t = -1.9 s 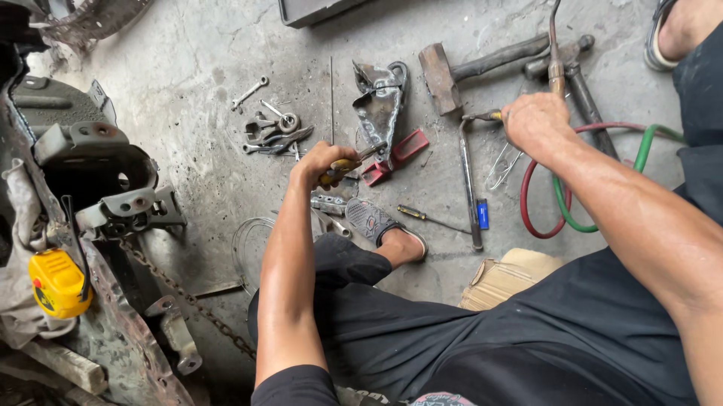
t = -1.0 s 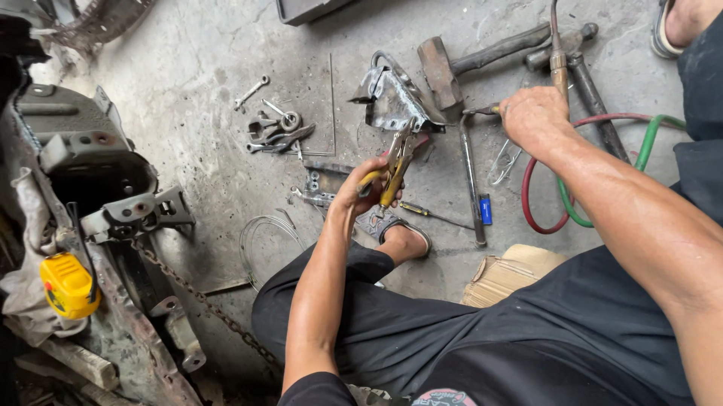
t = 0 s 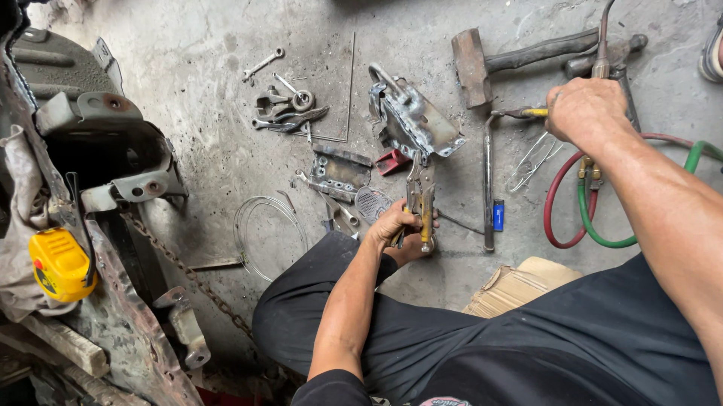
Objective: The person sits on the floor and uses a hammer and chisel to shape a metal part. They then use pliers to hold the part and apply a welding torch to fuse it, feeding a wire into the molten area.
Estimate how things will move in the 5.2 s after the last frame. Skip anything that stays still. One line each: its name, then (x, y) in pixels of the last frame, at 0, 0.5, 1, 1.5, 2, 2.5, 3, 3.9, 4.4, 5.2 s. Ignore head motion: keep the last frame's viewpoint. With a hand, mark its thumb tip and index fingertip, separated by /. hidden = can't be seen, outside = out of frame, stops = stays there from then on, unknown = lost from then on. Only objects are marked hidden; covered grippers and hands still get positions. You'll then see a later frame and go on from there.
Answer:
yellow-handled locking pliers: (420, 203) (420, 205) (416, 213) (419, 210) (418, 209) (417, 211) (412, 209) (418, 211) (430, 205) (432, 179)
welded metal bracket: (413, 116) (412, 122) (397, 132) (399, 131) (399, 131) (398, 131) (386, 129) (401, 134) (414, 126) (415, 98)
yellow-handled hammer: (532, 113) (532, 113) (534, 112) (539, 112) (538, 111) (538, 111) (535, 110) (539, 110) (544, 109) (544, 105)
left hand: (418, 222)/(431, 203) (417, 226)/(432, 204) (414, 233)/(428, 208) (418, 229)/(431, 206) (419, 226)/(431, 204) (418, 229)/(431, 207) (409, 226)/(425, 204) (418, 229)/(432, 211) (430, 224)/(443, 210) (436, 195)/(447, 189)
right hand: (561, 116)/(557, 109) (563, 115)/(557, 108) (559, 119)/(560, 107) (572, 117)/(576, 109) (572, 117)/(575, 109) (563, 119)/(563, 107) (568, 113)/(564, 107) (577, 113)/(576, 109) (576, 113)/(588, 102) (574, 112)/(583, 99)

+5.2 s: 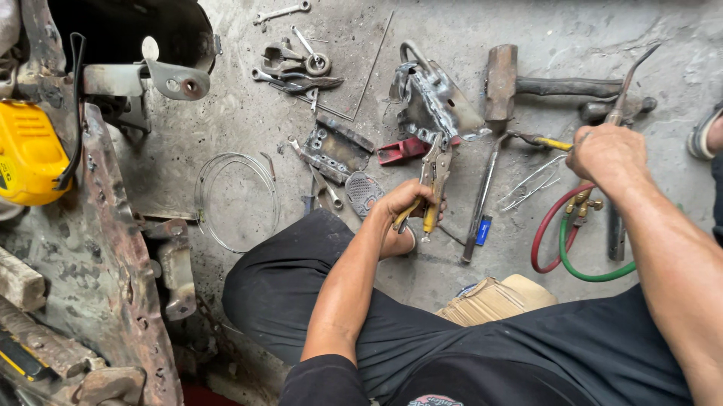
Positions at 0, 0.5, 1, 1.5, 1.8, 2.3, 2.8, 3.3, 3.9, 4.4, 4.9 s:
yellow-handled locking pliers: (433, 184) (442, 183) (457, 171) (473, 193) (474, 193) (455, 204) (471, 231) stops
welded metal bracket: (434, 101) (443, 97) (463, 91) stops
yellow-handled hammer: (551, 143) (547, 143) (545, 145) (549, 152) (554, 154) (544, 166) (551, 168) (550, 165) (551, 168) (533, 184) (539, 170)
long steel chisel: (482, 200) (482, 200) (482, 200) (482, 200) (482, 200) (482, 200) (482, 200) (484, 194) (507, 191) (476, 214) (366, 173)
left hand: (432, 201)/(442, 198) (442, 190)/(444, 194) (468, 170)/(458, 173) (488, 186)/(479, 190) (499, 179)/(487, 174) (473, 217)/(440, 197) (466, 207)/(463, 189) (487, 214)/(479, 206) (508, 218)/(504, 213) (483, 223)/(464, 199) (369, 90)/(374, 72)
right hand: (576, 157)/(585, 148) (576, 157)/(576, 153) (571, 158)/(566, 156) (571, 166)/(568, 165) (567, 170)/(581, 168) (561, 184)/(569, 183) (566, 187)/(574, 187) (567, 186)/(572, 186) (561, 190)/(571, 187) (556, 196)/(552, 185) (559, 194)/(554, 183)

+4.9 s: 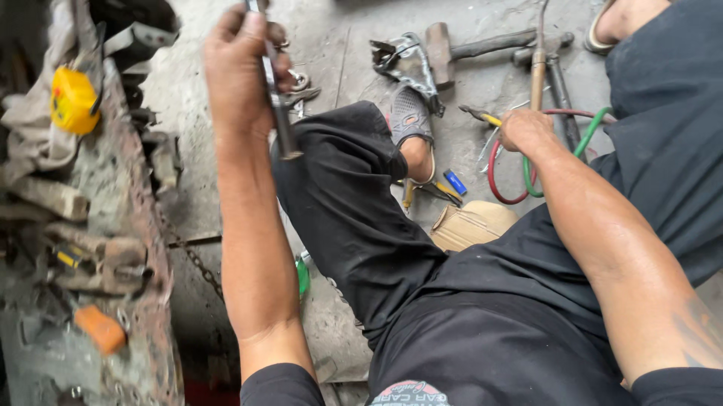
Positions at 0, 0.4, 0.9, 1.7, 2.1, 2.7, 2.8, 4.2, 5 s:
yellow-handled hammer: (489, 118) (501, 118) (467, 75) (471, 19) (443, 57) (447, 41) (458, 24) (449, 56) (451, 29)
long steel chisel: (269, 68) (315, 70) (394, 108) (394, 99) (395, 109) (397, 106) (397, 105) stops
left hand: (255, 9)/(263, 4) (319, 92)/(323, 96) (387, 120)/(391, 128) (385, 110)/(389, 121) (388, 119)/(390, 129) (390, 113)/(391, 123) (390, 114)/(393, 125) (388, 109)/(392, 119) (386, 111)/(388, 121)
right hand: (511, 134)/(508, 128) (510, 133)/(521, 136) (472, 104)/(487, 93) (468, 49)/(481, 22) (454, 83)/(459, 60) (452, 69)/(461, 43) (463, 59)/(475, 33) (460, 87)/(464, 57) (460, 66)/(466, 30)

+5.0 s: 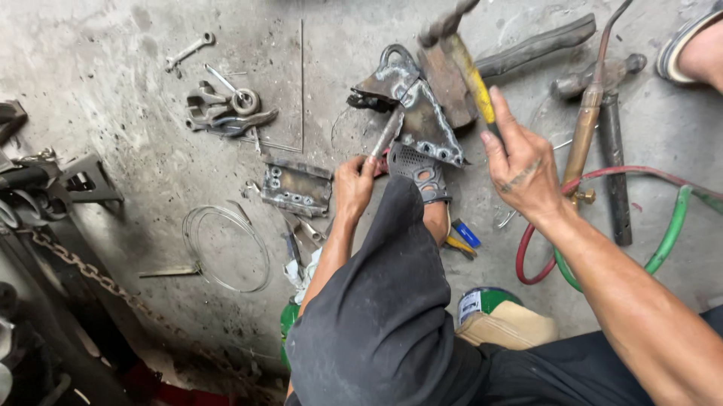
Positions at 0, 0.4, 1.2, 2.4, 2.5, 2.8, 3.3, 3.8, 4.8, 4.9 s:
yellow-handled hammer: (473, 79) (450, 107) (445, 109) (467, 71) (447, 104) (446, 95) (509, 124) (517, 176) (506, 173) (505, 171)
long steel chisel: (384, 141) (383, 143) (385, 140) (384, 143) (384, 137) (386, 139) (383, 148) (368, 174) (332, 236) (332, 236)
left hand: (375, 158)/(377, 163) (373, 160)/(370, 165) (376, 153)/(373, 161) (375, 156)/(378, 163) (373, 155)/(376, 162) (377, 153)/(381, 162) (376, 180)/(378, 183) (344, 233)/(361, 229) outside (333, 341)/(328, 317)
right hand: (487, 135)/(499, 87) (474, 149)/(483, 106) (472, 153)/(467, 113) (471, 130)/(487, 84) (462, 146)/(466, 100) (464, 139)/(471, 94) (508, 167)/(524, 133) (502, 200)/(504, 167) (517, 175)/(509, 161) (513, 175)/(509, 161)

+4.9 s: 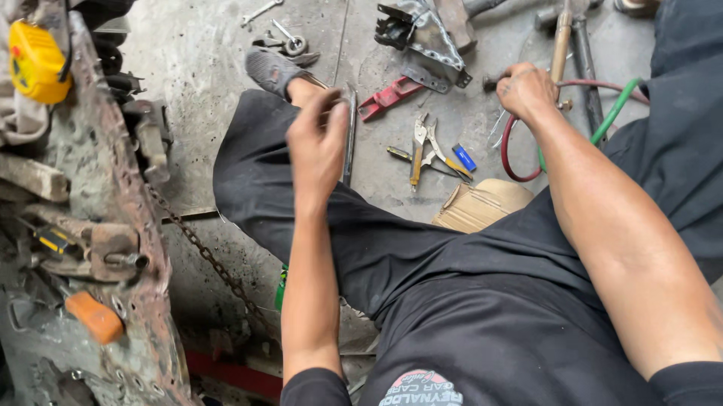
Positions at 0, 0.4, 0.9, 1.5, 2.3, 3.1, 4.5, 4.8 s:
yellow-handled locking pliers: (425, 149) (429, 147) (420, 133) (435, 127) (463, 108) (369, 94) (377, 103) (417, 128)
welded metal bracket: (423, 45) (423, 45) (423, 45) (423, 45) (424, 43) (399, 39) (387, 26) (401, 43)
left hand: (341, 108)/(340, 96) (433, 154)/(411, 145) (422, 139)/(407, 131) (422, 104)/(448, 111) (477, 90)/(462, 98) (379, 73)/(383, 94) (370, 98)/(396, 88) (415, 127)/(429, 117)
right hand: (503, 83)/(501, 78) (510, 85)/(510, 76) (512, 69)/(516, 66) (504, 88)/(502, 79) (508, 86)/(507, 77) (508, 85)/(509, 74) (510, 76)/(512, 68) (510, 69)/(513, 62)

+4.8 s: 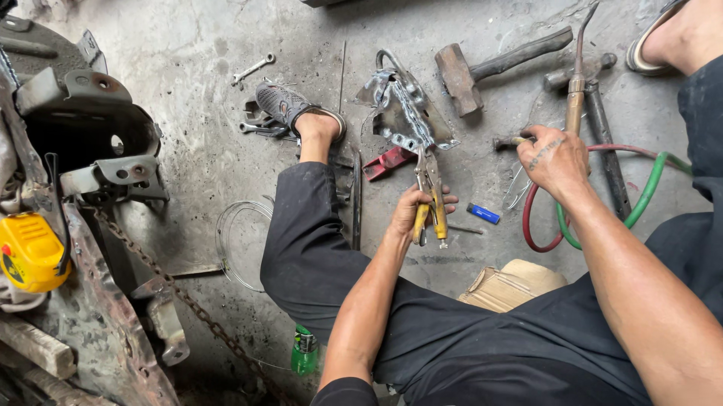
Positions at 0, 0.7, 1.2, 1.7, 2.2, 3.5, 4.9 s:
yellow-handled locking pliers: (430, 197) (426, 206) (425, 210) (427, 205) (453, 182) (394, 155) (453, 185)
welded metal bracket: (404, 108) (403, 118) (403, 120) (407, 118) (422, 92) (420, 77) (443, 88)
left hand: (428, 197)/(440, 180) (430, 212)/(439, 183) (435, 207)/(442, 194) (439, 202)/(442, 195) (465, 168)/(462, 170) (404, 160)/(375, 152) (472, 181)/(426, 174)
right hand: (526, 142)/(526, 130) (529, 145)/(527, 133) (529, 146)/(528, 135) (528, 145)/(529, 133) (529, 144)/(529, 133) (536, 142)/(533, 132) (547, 160)/(539, 152)

